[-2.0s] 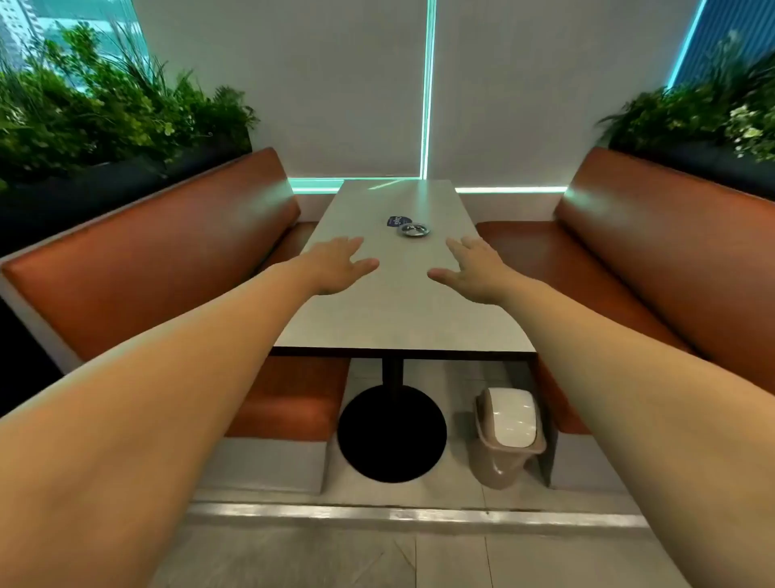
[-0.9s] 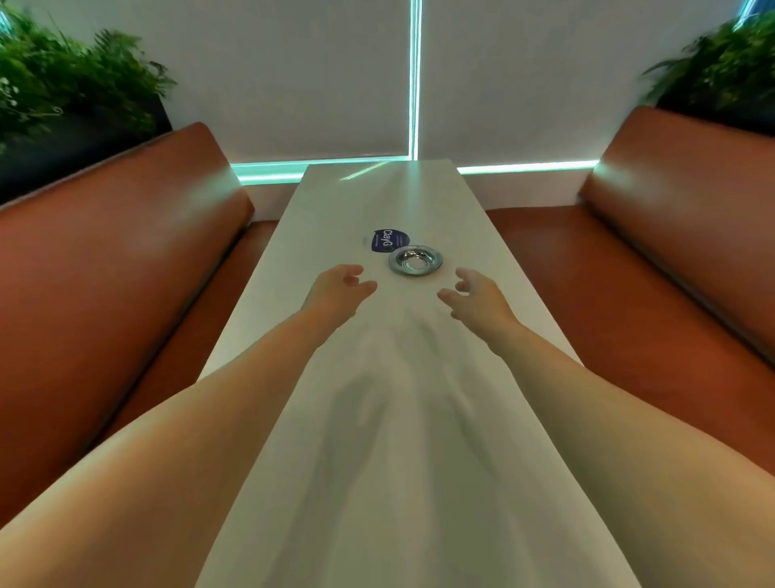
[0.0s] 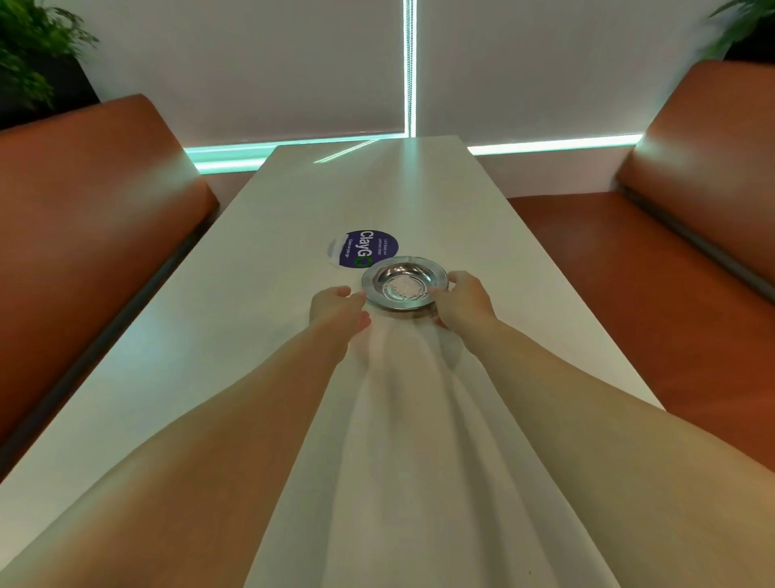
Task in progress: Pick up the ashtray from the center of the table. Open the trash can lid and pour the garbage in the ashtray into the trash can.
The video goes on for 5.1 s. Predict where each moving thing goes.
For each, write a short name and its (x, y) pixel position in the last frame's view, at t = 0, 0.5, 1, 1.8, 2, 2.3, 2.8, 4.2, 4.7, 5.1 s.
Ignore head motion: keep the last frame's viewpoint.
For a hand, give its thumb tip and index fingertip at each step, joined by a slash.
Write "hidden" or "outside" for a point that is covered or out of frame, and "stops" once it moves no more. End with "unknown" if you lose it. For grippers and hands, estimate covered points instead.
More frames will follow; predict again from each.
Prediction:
round metal ashtray: (404, 284) (403, 287) (412, 288) hidden hidden hidden hidden outside outside outside
small pile of white scraps: (404, 287) (403, 291) (412, 293) hidden hidden hidden hidden outside outside hidden
left hand: (362, 294)/(348, 290) (375, 298)/(365, 294) (373, 311)/(362, 294) unknown
right hand: (428, 287)/(440, 278) (437, 302)/(433, 293) (446, 319)/(448, 302) unknown

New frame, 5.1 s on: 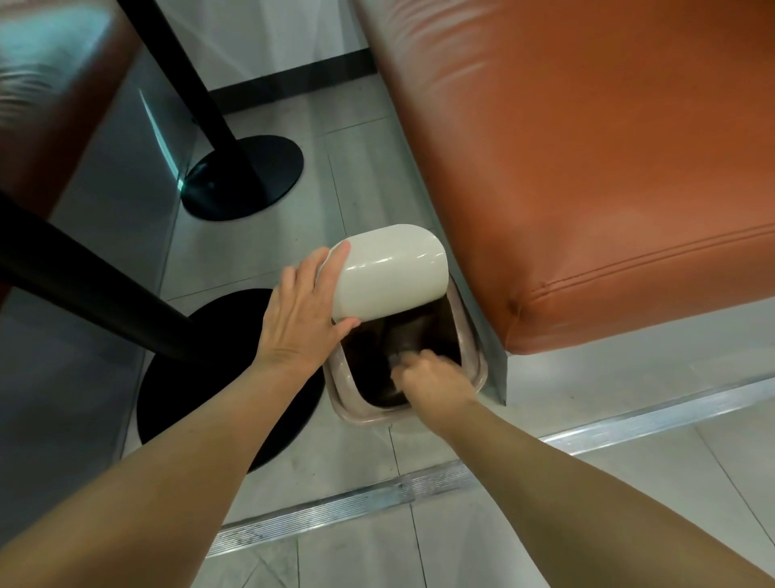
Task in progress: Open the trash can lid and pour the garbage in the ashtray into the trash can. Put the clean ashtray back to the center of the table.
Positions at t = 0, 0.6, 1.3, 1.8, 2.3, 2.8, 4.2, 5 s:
round metal ashtray: (407, 346) (398, 369) (415, 348) hidden hidden hidden hidden outside
white trash can swing lid: (386, 273) (386, 277) (403, 340) (403, 340) (403, 340) (403, 340) hidden hidden
left hand: (355, 324)/(339, 240) (360, 324)/(339, 238) (345, 349)/(361, 337) unknown
right hand: (415, 385)/(397, 368) (425, 361)/(411, 350) (471, 345)/(465, 331) unknown

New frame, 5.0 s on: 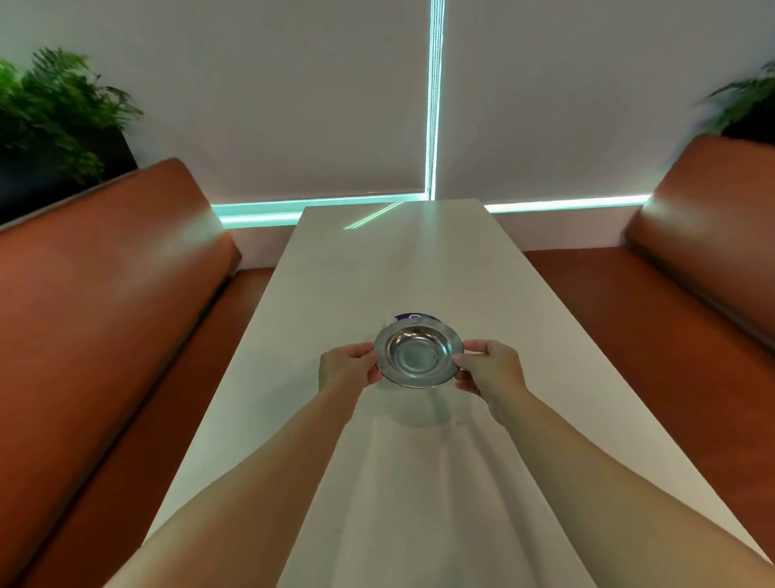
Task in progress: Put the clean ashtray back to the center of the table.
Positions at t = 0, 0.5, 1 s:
round metal ashtray: (418, 352) (414, 334) (415, 335)
left hand: (377, 354)/(376, 348) (380, 335)/(376, 330) (380, 334)/(377, 329)
right hand: (453, 360)/(459, 346) (446, 341)/(443, 330) (444, 343)/(441, 336)

